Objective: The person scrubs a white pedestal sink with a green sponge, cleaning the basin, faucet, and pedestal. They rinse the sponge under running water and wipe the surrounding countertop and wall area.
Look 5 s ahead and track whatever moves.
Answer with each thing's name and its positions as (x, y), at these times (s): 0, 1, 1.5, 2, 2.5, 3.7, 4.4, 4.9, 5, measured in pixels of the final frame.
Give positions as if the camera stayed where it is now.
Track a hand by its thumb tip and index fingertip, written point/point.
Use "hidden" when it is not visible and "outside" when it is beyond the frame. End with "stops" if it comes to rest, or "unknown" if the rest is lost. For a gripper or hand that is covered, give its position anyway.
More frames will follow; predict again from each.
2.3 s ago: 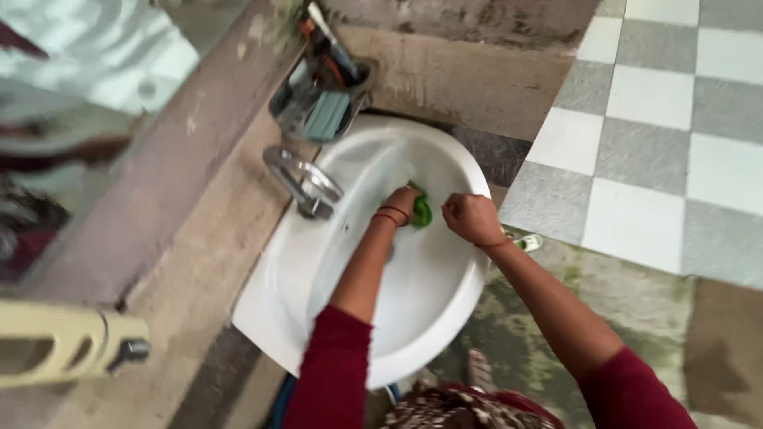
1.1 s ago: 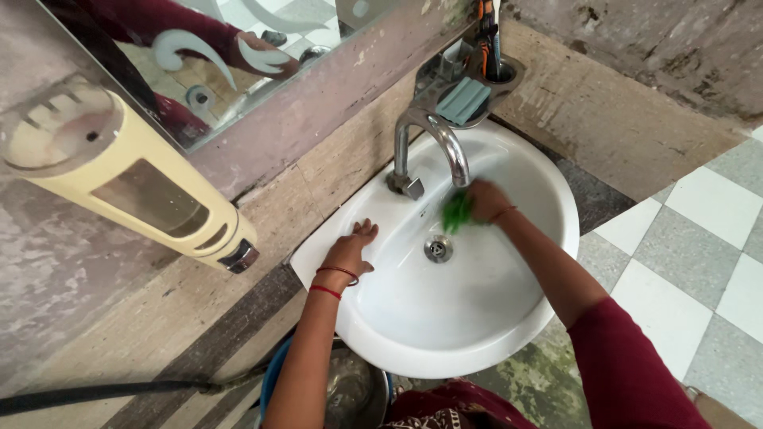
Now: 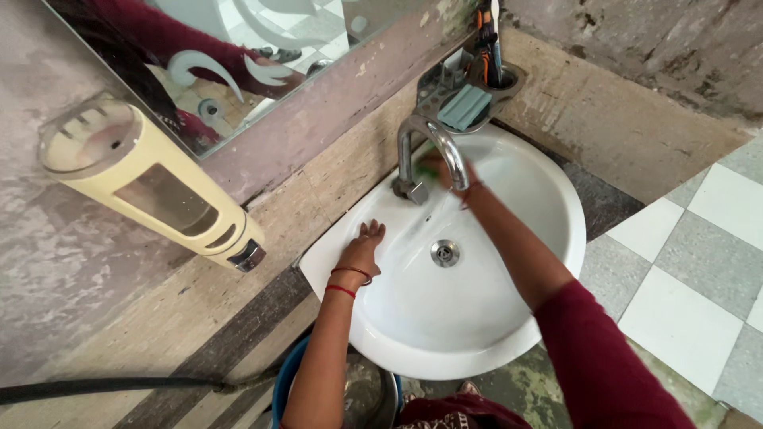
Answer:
green scrubbing sponge: (428, 174) (482, 134) (503, 170) (460, 223) (444, 227) (529, 175) (414, 326) (449, 201) (481, 170)
left hand: (372, 270)/(383, 228) (369, 261)/(381, 227) (368, 261)/(383, 227) (371, 265)/(383, 223) (374, 267)/(384, 224) (375, 267)/(385, 222) (386, 234)/(394, 218) stops
right hand: (428, 173)/(426, 160) (451, 162)/(442, 147) (502, 185)/(494, 158) (460, 233)/(460, 228) (439, 244)/(431, 230) (517, 205)/(527, 193) (415, 326)/(437, 338) (452, 186)/(443, 189) (470, 172)/(461, 176)

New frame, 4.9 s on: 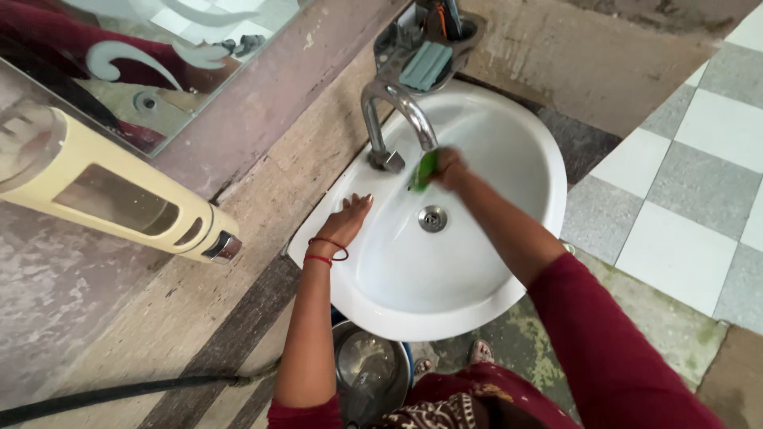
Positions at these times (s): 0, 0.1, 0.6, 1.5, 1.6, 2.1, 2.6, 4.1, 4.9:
green scrubbing sponge: (426, 168) (453, 131) (372, 263) (437, 198) (408, 256) (403, 231) (437, 221) (567, 153) (499, 286)
left hand: (360, 214)/(365, 197) (360, 210)/(358, 199) (370, 211)/(373, 198) (376, 226)/(367, 202) (376, 228)/(365, 202) (373, 228)/(364, 200) (374, 223)/(366, 197) (471, 285)/(461, 295) (476, 336)/(470, 323)
right hand: (427, 152)/(418, 157) (442, 135)/(434, 141) (376, 271)/(387, 275) (442, 222)/(443, 214) (438, 259)/(443, 252) (423, 247)/(419, 233) (431, 245)/(437, 225) (565, 145)/(565, 153) (505, 270)/(496, 267)

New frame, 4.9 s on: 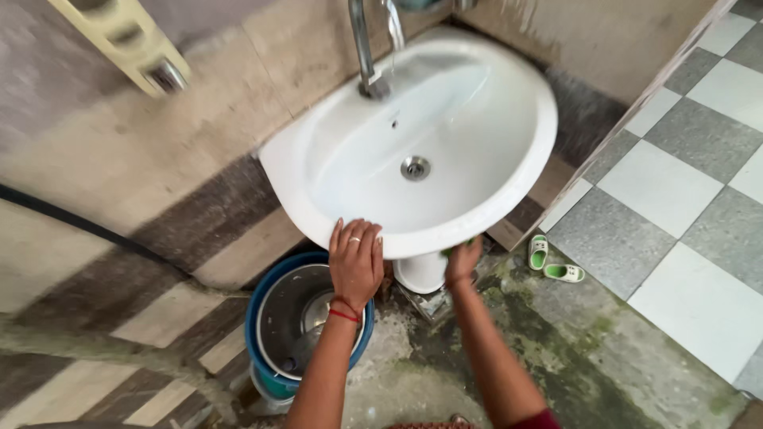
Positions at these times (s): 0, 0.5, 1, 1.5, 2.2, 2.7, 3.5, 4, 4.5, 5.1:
green scrubbing sponge: (458, 247) (456, 250) (429, 178) (434, 174) (419, 208) (463, 161) (464, 175) (408, 207) (502, 179) (526, 143)
left hand: (378, 236)/(377, 226) (375, 207)/(375, 187) unknown
right hand: (466, 230)/(459, 228) (450, 251)/(458, 239) (427, 189)/(428, 180) (436, 194)/(410, 185) (427, 223)/(408, 216) (459, 173)/(461, 157) (475, 183)/(470, 168) (367, 216)/(386, 205) (468, 157)/(503, 142) (505, 141)/(533, 124)

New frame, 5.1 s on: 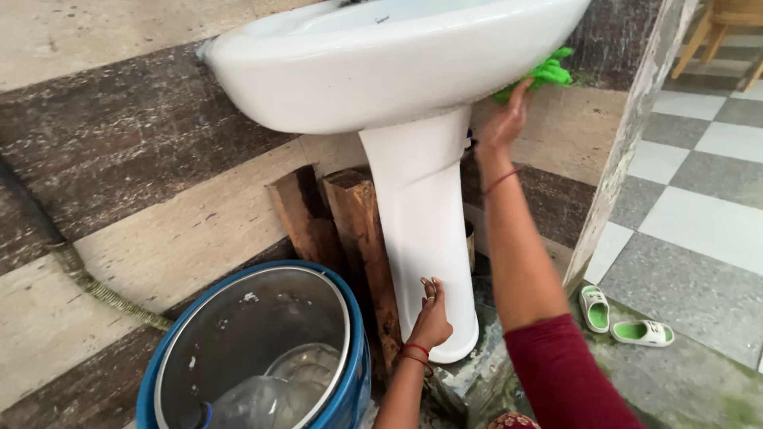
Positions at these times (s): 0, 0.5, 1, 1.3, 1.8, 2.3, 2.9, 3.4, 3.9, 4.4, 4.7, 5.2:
green scrubbing sponge: (539, 74) (389, 248) (408, 171) (446, 183) (463, 249) (484, 275) (437, 316) (472, 245) (461, 208) (404, 315) (483, 325) (489, 275)
left hand: (440, 319)/(432, 277) (435, 328)/(430, 285) (440, 314)/(430, 274) (438, 319)/(431, 276) (431, 311)/(431, 268) (436, 318)/(434, 269) (408, 327)/(408, 289) (428, 307)/(425, 267) (421, 311)/(426, 274) (403, 329)/(396, 291) (431, 320)/(423, 284) (431, 316)/(424, 279)
right hand: (513, 71)/(541, 51) (404, 247)/(381, 229) (415, 183)/(391, 162) (431, 205)/(478, 155) (451, 258)/(489, 210) (474, 258)/(463, 260) (425, 320)/(474, 294) (464, 256)/(486, 222) (447, 219)/(470, 189) (419, 339)/(396, 329) (488, 343)/(458, 341) (479, 276)/(473, 275)

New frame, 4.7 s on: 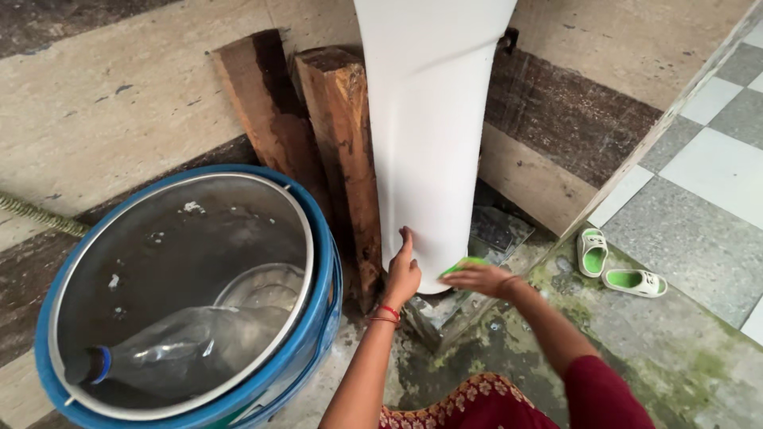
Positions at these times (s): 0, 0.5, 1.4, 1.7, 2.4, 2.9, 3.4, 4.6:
green scrubbing sponge: (465, 266) (478, 214) (511, 103) outside hidden outside outside outside
left hand: (411, 262)/(406, 225) (412, 258)/(408, 219) (286, 187)/(273, 169) (79, 16)/outside outside outside outside outside
right hand: (468, 283)/(438, 281) (467, 214)/(462, 213) (524, 78)/(502, 82) outside unknown

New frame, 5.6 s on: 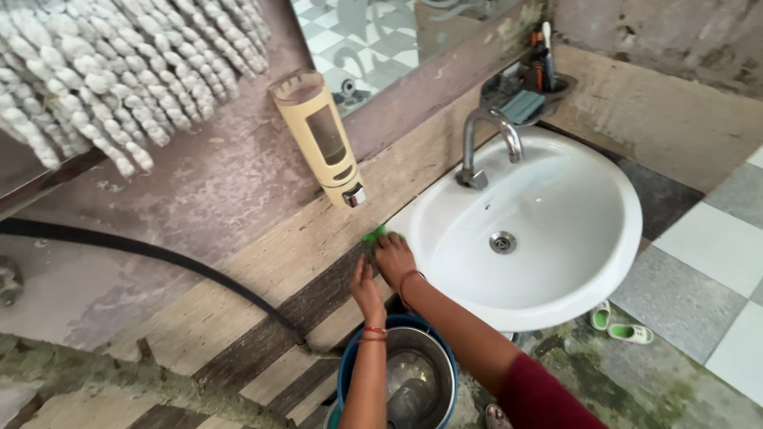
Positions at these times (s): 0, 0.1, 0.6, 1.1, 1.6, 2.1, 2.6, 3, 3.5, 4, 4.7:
green scrubbing sponge: (376, 236) (379, 243) (541, 314) (395, 243) (580, 303) (580, 299) (603, 213) (504, 171) (584, 207) (591, 239) (560, 272)
left hand: (366, 264)/(364, 255) (365, 267)/(361, 256) (391, 261)/(390, 246) (428, 258)/(426, 238) (483, 277)/(489, 260) (527, 270)/(535, 253) (456, 243)/(454, 217) (455, 246)/(450, 221) (455, 246)/(453, 225) (478, 229)/(470, 207) (480, 201)/(493, 174)
right hand: (380, 265)/(378, 255) (382, 269)/(380, 257) (551, 330)/(512, 334) (404, 297)/(407, 272) (569, 309)/(561, 285) (581, 294)/(638, 275) (594, 192)/(621, 177) (481, 177)/(480, 156) (573, 227)/(566, 200) (568, 268)/(566, 259) (553, 276)/(547, 273)

